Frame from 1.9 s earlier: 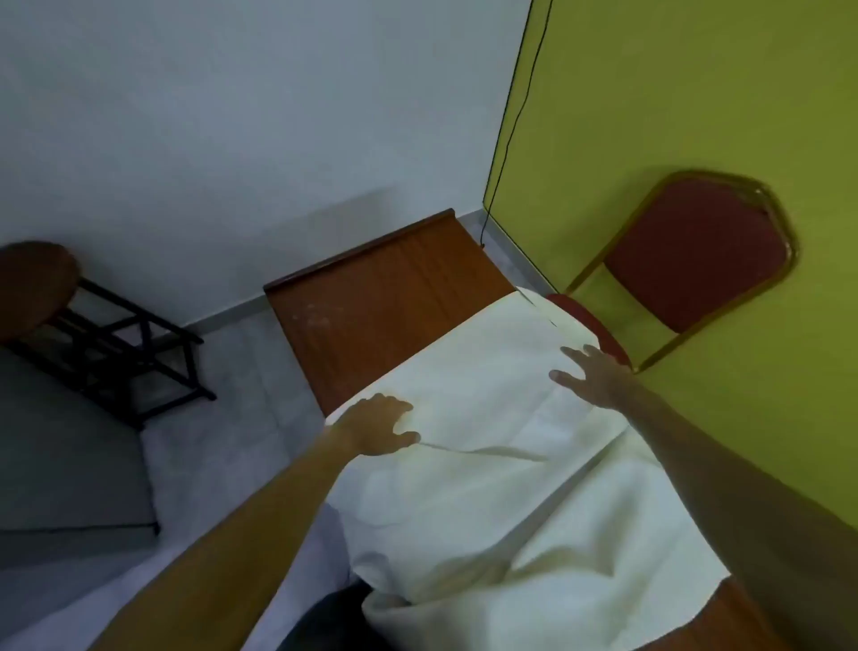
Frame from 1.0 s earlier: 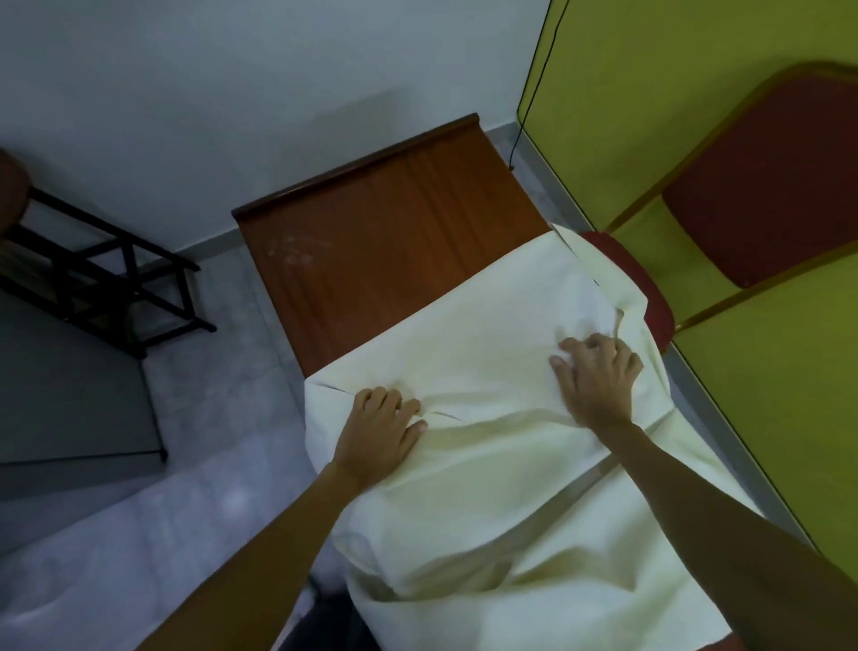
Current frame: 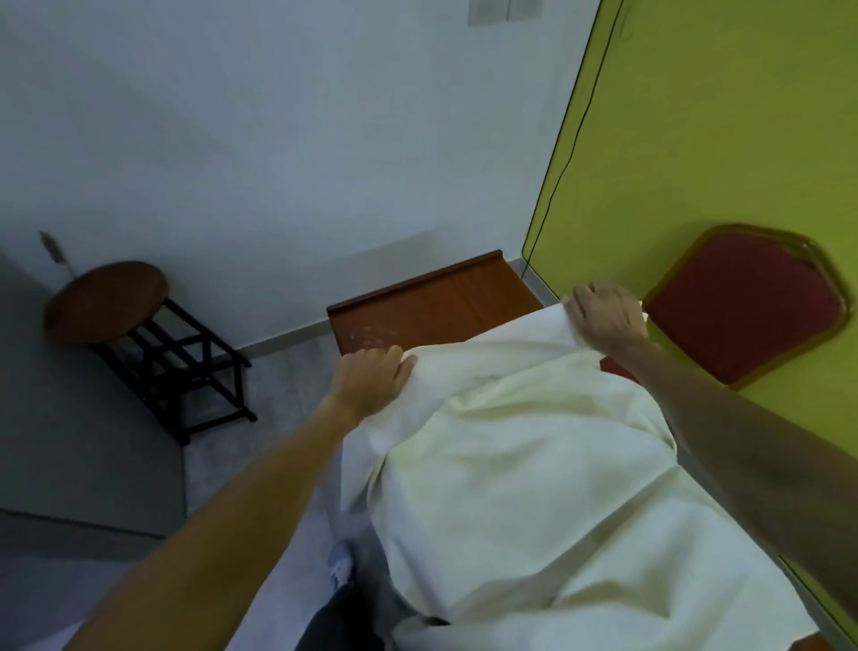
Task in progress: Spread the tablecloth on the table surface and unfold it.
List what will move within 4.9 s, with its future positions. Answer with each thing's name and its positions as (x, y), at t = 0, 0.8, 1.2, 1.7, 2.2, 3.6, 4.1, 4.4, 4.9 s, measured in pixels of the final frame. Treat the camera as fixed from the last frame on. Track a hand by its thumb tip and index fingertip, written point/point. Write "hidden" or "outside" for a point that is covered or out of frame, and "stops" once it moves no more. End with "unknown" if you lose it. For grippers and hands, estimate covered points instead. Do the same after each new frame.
white tablecloth: (556, 503) (457, 344) (441, 310) (467, 345) (502, 419) (494, 428) (488, 412) (488, 406) (484, 375)
left hand: (411, 355)/(390, 369) (332, 228)/(317, 247) (322, 225)/(311, 236) (361, 278)/(354, 272) (457, 319)/(462, 311) (428, 390)/(450, 363) (458, 369)/(480, 346) (440, 352)/(458, 328) (369, 308)/(363, 290)
right hand: (570, 294)/(588, 308) (469, 205)/(506, 213) (447, 193)/(472, 189) (470, 243)/(488, 236) (517, 355)/(543, 354) (478, 436)/(519, 434) (508, 416)/(546, 416) (504, 388)/(544, 391) (471, 269)/(502, 264)

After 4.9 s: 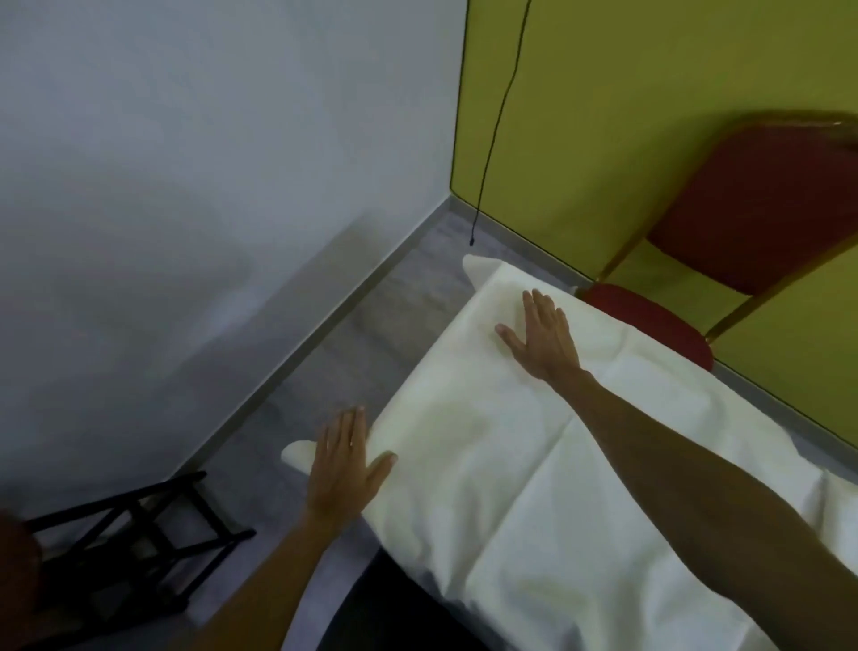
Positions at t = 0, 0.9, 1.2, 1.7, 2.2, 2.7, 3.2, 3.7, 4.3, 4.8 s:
white tablecloth: (603, 490) (566, 460) (560, 447) (504, 425) (579, 478) (570, 489) (621, 519) (629, 536) (625, 532) (632, 542)
left hand: (393, 455)/(360, 417) (386, 402)/(373, 418) (373, 382)/(355, 393) (309, 362)/(288, 348) (387, 431)/(379, 415) (395, 440)/(378, 414) (445, 478)/(428, 424) (467, 505)/(449, 446) (593, 611)/(575, 534) (617, 586)/(599, 514)
right hand: (500, 326)/(530, 295) (495, 278)/(503, 285) (476, 237)/(492, 247) (414, 218)/(436, 205) (487, 298)/(519, 276) (479, 289)/(516, 267) (589, 411)/(612, 397) (652, 493)/(684, 466) (731, 568)/(775, 547) (765, 538)/(809, 520)

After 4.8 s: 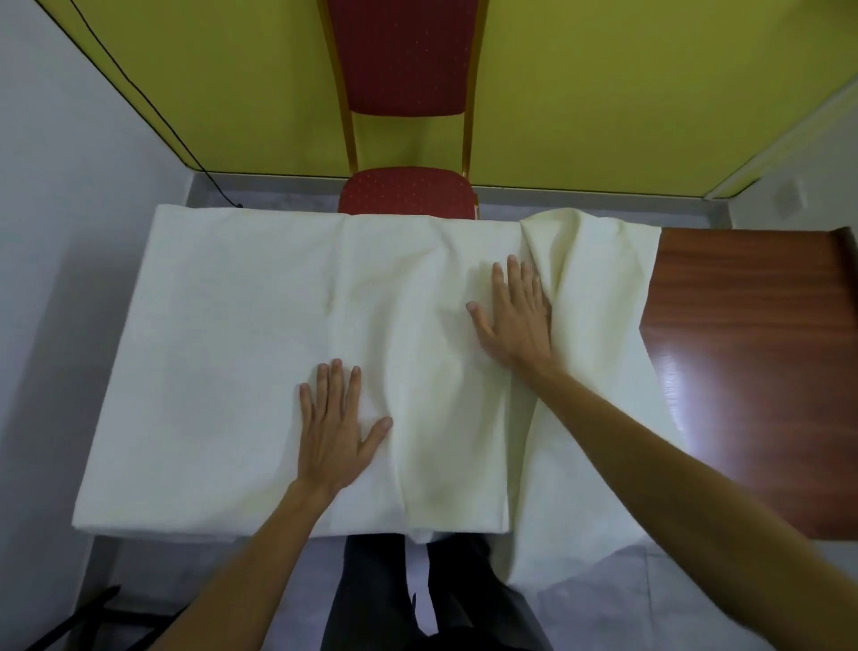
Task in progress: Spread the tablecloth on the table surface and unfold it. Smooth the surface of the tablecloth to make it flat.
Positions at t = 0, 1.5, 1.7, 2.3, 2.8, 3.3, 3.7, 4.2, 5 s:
white tablecloth: (409, 376) (470, 374) (497, 363) (519, 358) (704, 392) outside (853, 378) (484, 363) (484, 363)
left hand: (385, 419)/(353, 373) (543, 304)/(578, 279) (562, 292)/(572, 280) (609, 301)/(614, 259) outside outside outside outside (596, 407)/(531, 354)
right hand: (475, 303)/(505, 266) (580, 423)/(617, 407) (580, 422)/(615, 411) (718, 470)/(714, 476) outside outside outside outside (686, 360)/(689, 327)

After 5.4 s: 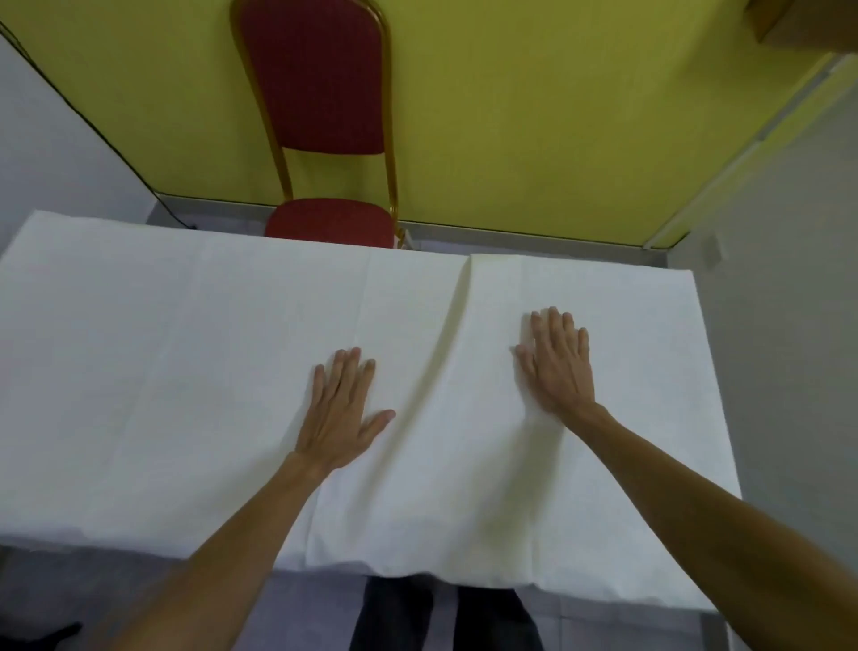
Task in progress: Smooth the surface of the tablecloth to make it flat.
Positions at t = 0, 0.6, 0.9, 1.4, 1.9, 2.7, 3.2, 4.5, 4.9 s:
white tablecloth: (362, 403) (394, 415) (390, 412) (365, 409) stops
left hand: (389, 413)/(368, 368) (444, 299)/(420, 265) (453, 315)/(427, 280) (465, 331)/(444, 292) (392, 385)/(372, 352) (197, 394)/(192, 360) (113, 412)/(107, 374) outside (119, 290)/(121, 258)
right hand: (523, 345)/(539, 316) (567, 301)/(581, 272) (617, 303)/(639, 276) (607, 311)/(629, 284) (542, 373)/(567, 338) (336, 390)/(370, 353) (260, 398)/(289, 359) (75, 470)/(130, 430) (152, 285)/(190, 259)

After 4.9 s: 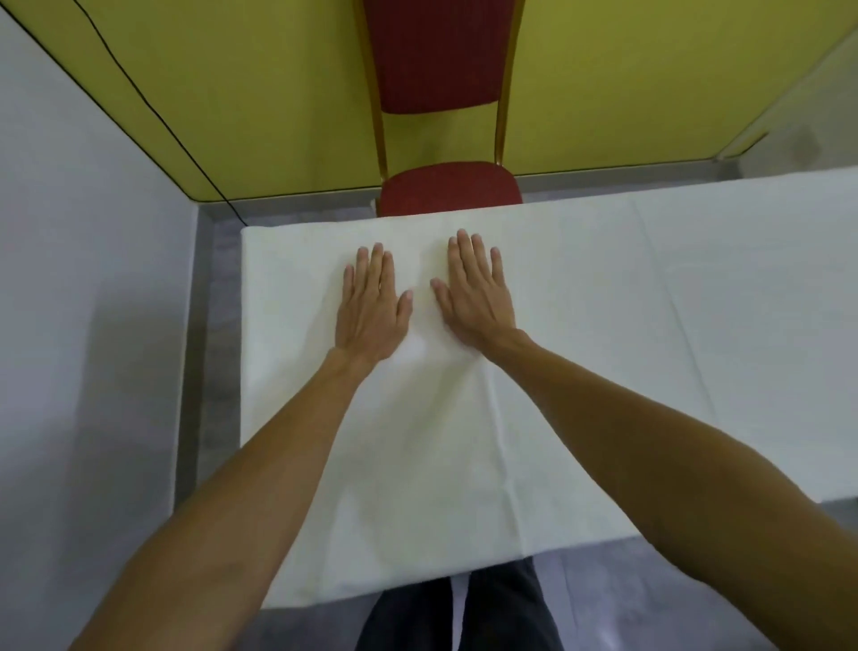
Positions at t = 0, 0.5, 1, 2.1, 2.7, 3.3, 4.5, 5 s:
left hand: (401, 296)/(378, 261) (337, 296)/(293, 261) (331, 247)/(292, 216) (324, 245)/(291, 217) (528, 239)/(513, 211) (544, 247)/(511, 219) (726, 241)/(692, 210) (782, 275)/(736, 252)
right hand: (441, 281)/(460, 245) (435, 287)/(457, 246) (433, 288)/(455, 248) (460, 231)/(487, 201) (535, 230)/(530, 205) (693, 208)/(701, 180) outside (792, 242)/(775, 212)

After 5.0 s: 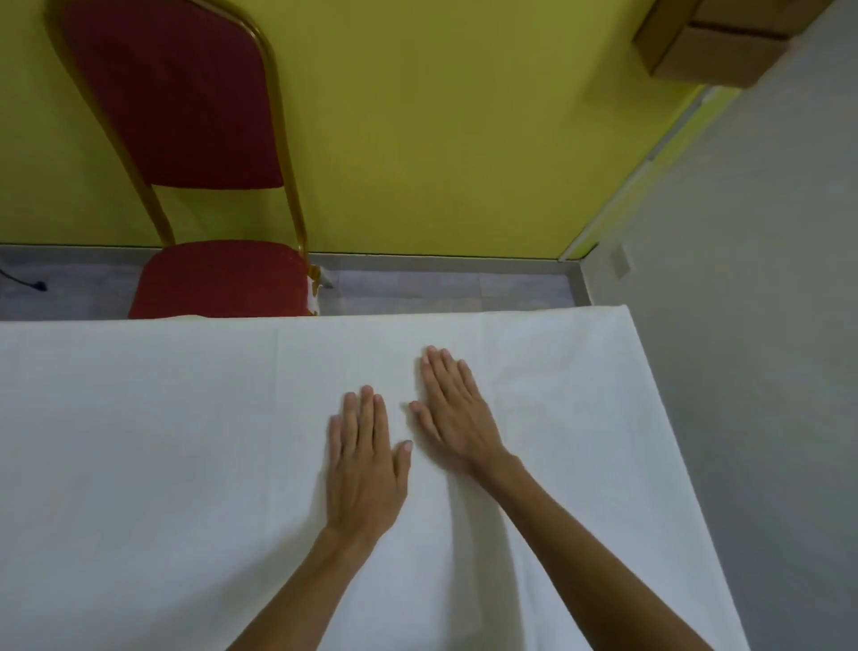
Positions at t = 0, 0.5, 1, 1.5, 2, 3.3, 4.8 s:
left hand: (400, 438)/(372, 400) (401, 452)/(381, 414) (428, 526)/(396, 476) (456, 606)/(419, 554) (514, 636)/(469, 583) outside/(497, 618) (638, 598)/(595, 621)
right hand: (417, 399)/(429, 358) (482, 419)/(499, 378) (592, 476)/(613, 430) (519, 600)/(533, 529) (544, 639)/(551, 572) (643, 640)/(652, 555) (623, 587)/(570, 554)

